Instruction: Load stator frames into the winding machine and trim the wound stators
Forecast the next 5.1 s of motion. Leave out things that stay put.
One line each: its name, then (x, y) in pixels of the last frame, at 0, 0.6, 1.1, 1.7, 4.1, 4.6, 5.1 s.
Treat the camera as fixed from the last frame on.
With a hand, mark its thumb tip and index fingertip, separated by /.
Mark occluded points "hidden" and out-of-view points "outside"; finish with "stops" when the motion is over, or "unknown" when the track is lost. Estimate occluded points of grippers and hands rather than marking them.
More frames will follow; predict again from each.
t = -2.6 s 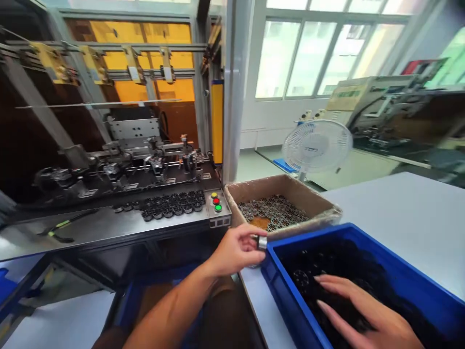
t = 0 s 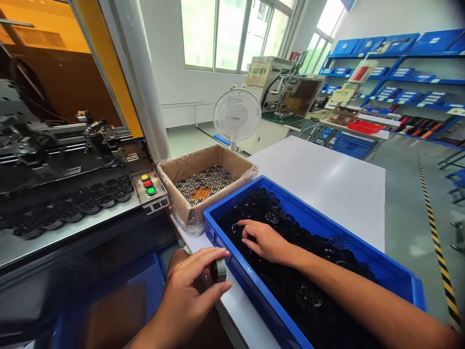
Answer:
metal stator core: (220, 270) (228, 277) (228, 284) (233, 279) hidden hidden hidden
black plastic stator frame: (214, 271) (221, 277) (222, 284) hidden hidden hidden hidden
left hand: (228, 284)/(229, 253) (245, 301)/(237, 259) (250, 319)/(241, 266) (236, 296)/(239, 255) unknown
right hand: (245, 239)/(246, 243) (250, 284)/(244, 267) (249, 285)/(238, 275) (248, 302)/(237, 249) (261, 259)/(267, 259) unknown

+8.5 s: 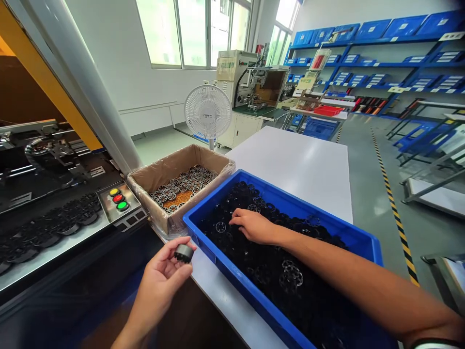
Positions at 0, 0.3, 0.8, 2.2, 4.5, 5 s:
metal stator core: (185, 252) (198, 267) (209, 272) (208, 274) hidden hidden
black plastic stator frame: (182, 259) (191, 269) (202, 273) hidden hidden hidden
left hand: (191, 258)/(190, 241) (204, 280)/(203, 251) (225, 294)/(215, 254) (221, 287)/(219, 248) (181, 195)/(180, 189) unknown
right hand: (242, 228)/(231, 228) (240, 230)/(235, 232) (222, 283)/(227, 288) (226, 283)/(214, 274) (243, 243)/(238, 253) unknown

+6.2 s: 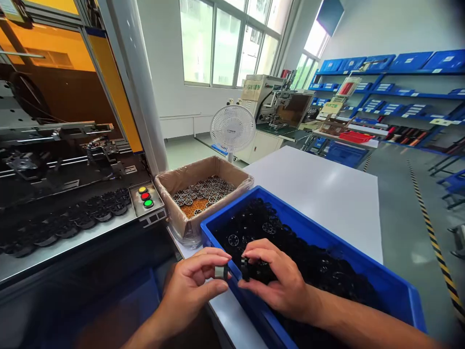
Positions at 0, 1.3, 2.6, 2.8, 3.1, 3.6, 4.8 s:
metal stator core: (220, 272) (231, 281) (210, 271) (220, 280) (231, 290) (228, 290) outside
black plastic stator frame: (246, 269) (240, 283) (204, 271) (213, 280) (225, 290) (221, 291) hidden
black plastic stator frame: hidden hidden (239, 259) (239, 282) (240, 292) (236, 290) hidden
left hand: (227, 284)/(228, 260) (247, 309)/(237, 268) (216, 284)/(220, 254) (232, 301)/(228, 261) (247, 318)/(241, 273) (243, 315)/(238, 273) outside
right hand: (242, 282)/(246, 260) (243, 288)/(241, 269) (244, 263)/(238, 262) (243, 290)/(241, 283) (243, 293)/(239, 281) (244, 296)/(236, 277) unknown

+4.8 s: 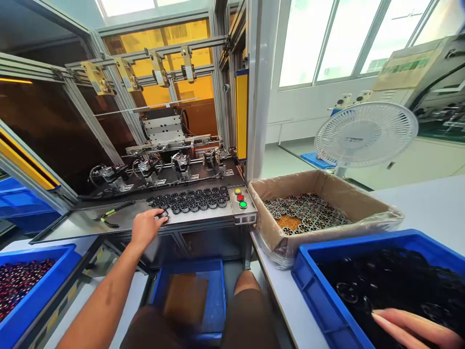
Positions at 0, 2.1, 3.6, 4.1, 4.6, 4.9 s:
left hand: (167, 213)/(166, 212) (309, 216)/(303, 210) outside/(381, 338) outside/(383, 338) outside/(389, 343) outside/(383, 332)

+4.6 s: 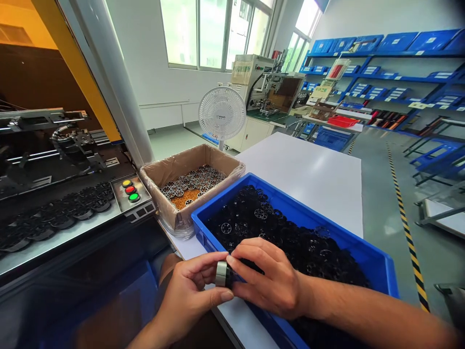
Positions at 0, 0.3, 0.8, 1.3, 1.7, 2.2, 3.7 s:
metal stator core: (221, 274) (222, 270) (207, 258) (208, 269) (204, 272) (224, 280) (221, 284)
black plastic stator frame: (230, 276) (229, 275) (206, 265) (202, 270) (197, 273) (216, 280) hidden
black plastic stator frame: hidden hidden hidden hidden hidden (232, 281) (227, 290)
left hand: (234, 297)/(231, 257) (227, 281)/(230, 251) (214, 267)/(217, 249) (216, 279)/(214, 249) (215, 284)/(214, 253) (242, 311)/(231, 265) (225, 298)/(229, 256)
right hand: (235, 287)/(230, 266) (231, 293)/(227, 256) (242, 229)/(241, 218) (246, 244)/(237, 244) (244, 238)/(240, 237) (240, 276)/(230, 272) (236, 295)/(224, 249)

